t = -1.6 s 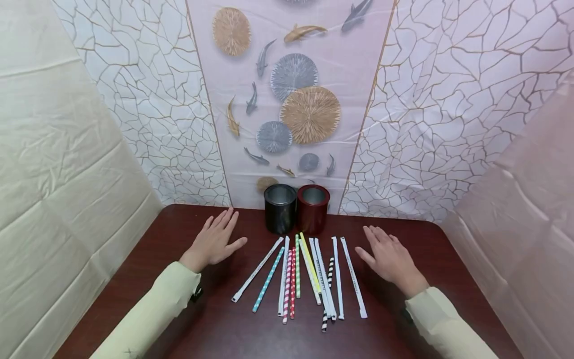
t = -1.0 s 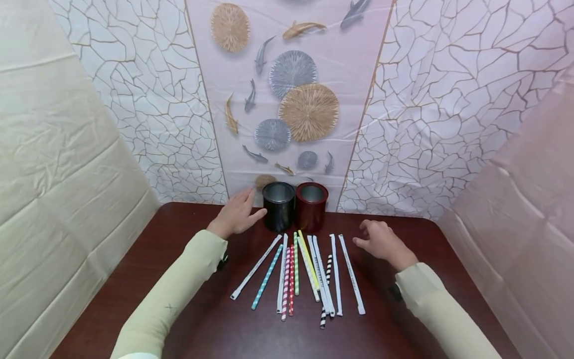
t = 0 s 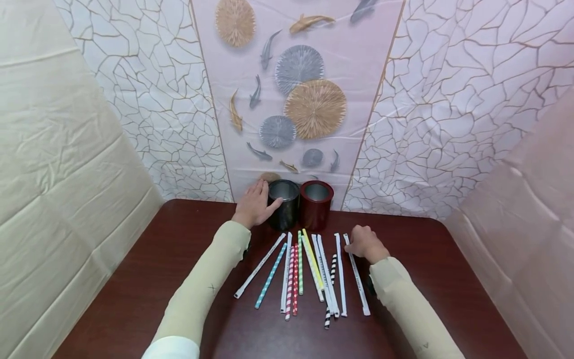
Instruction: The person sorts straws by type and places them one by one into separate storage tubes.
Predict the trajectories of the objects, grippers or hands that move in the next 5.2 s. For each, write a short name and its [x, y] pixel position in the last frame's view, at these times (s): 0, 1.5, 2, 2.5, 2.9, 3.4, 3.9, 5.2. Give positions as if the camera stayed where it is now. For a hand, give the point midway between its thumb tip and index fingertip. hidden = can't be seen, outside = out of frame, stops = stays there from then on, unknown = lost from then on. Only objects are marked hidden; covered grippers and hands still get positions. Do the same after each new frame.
white paper-wrapped straw: [356, 274] [359, 274] [359, 258] [353, 219] [337, 177] [308, 141] [288, 175] [292, 195]
right hand: [355, 247] [354, 246] [356, 231] [351, 193] [339, 149] [318, 124] [300, 149] [353, 197]

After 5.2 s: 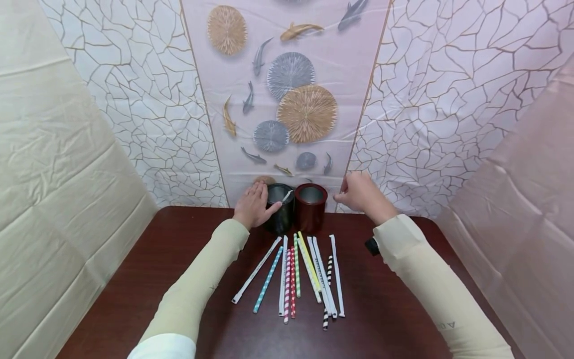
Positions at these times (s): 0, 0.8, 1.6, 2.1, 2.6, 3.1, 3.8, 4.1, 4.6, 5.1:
white paper-wrapped straw: [338, 275] [338, 275] [337, 274] [338, 274] [342, 263] [345, 246] [339, 205] [334, 183] [323, 151] [307, 143]
right hand: [346, 198] [344, 238] [340, 246] [339, 246] [342, 235] [347, 216] [344, 177] [341, 154] [334, 124] [319, 123]

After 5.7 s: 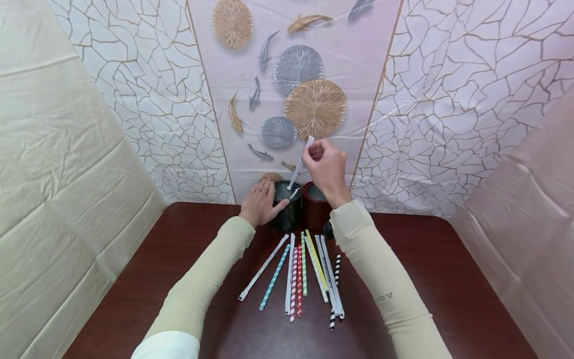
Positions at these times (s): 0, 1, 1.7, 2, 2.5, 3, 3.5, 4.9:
white paper-wrapped straw: [296, 173] [292, 194] stops
white paper-wrapped straw: [332, 276] [332, 276] [332, 276] [332, 276] [332, 276] [332, 276] [334, 277] [337, 265]
right hand: [312, 149] [321, 155] [340, 201] [340, 222] [335, 241] [335, 247] [334, 247] [336, 236]

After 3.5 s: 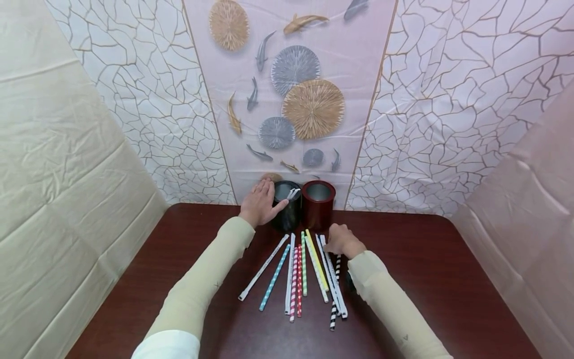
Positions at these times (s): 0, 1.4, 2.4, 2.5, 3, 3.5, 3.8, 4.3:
white paper-wrapped straw: [334, 276] [336, 264] [341, 216] [339, 209] [325, 172] [312, 134] [303, 141] [290, 176]
right hand: [334, 247] [336, 236] [342, 185] [340, 178] [325, 142] [324, 113] [315, 126] [304, 153]

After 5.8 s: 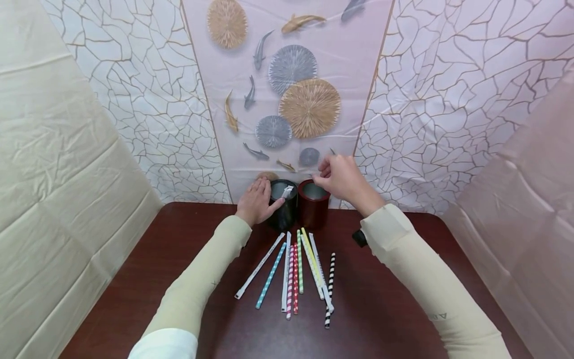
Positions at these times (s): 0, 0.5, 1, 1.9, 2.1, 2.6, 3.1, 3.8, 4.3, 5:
white wrapped straw with printed text: [321, 272] [321, 272] [321, 272] [324, 271] [323, 271] [322, 271] [326, 268] [332, 254] [332, 222] [315, 160]
right hand: [323, 175] [327, 209] [324, 234] [323, 244] [321, 244] [320, 244] [323, 241] [328, 226] [329, 192] [318, 132]

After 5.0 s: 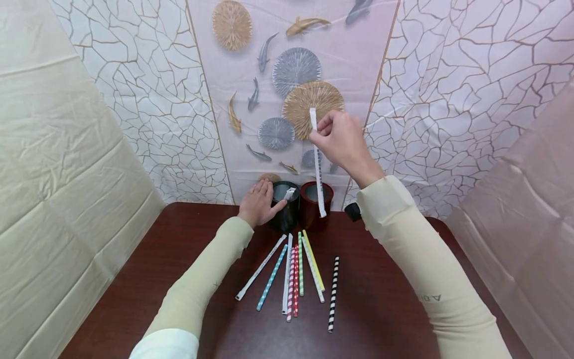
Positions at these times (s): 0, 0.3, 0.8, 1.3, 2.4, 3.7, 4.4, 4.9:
white wrapped straw with printed text: [317, 163] [307, 144] [291, 149] [281, 184] [285, 194] stops
right hand: [321, 134] [318, 122] [302, 138] [291, 161] [292, 174] [292, 232] [294, 234] [294, 237]

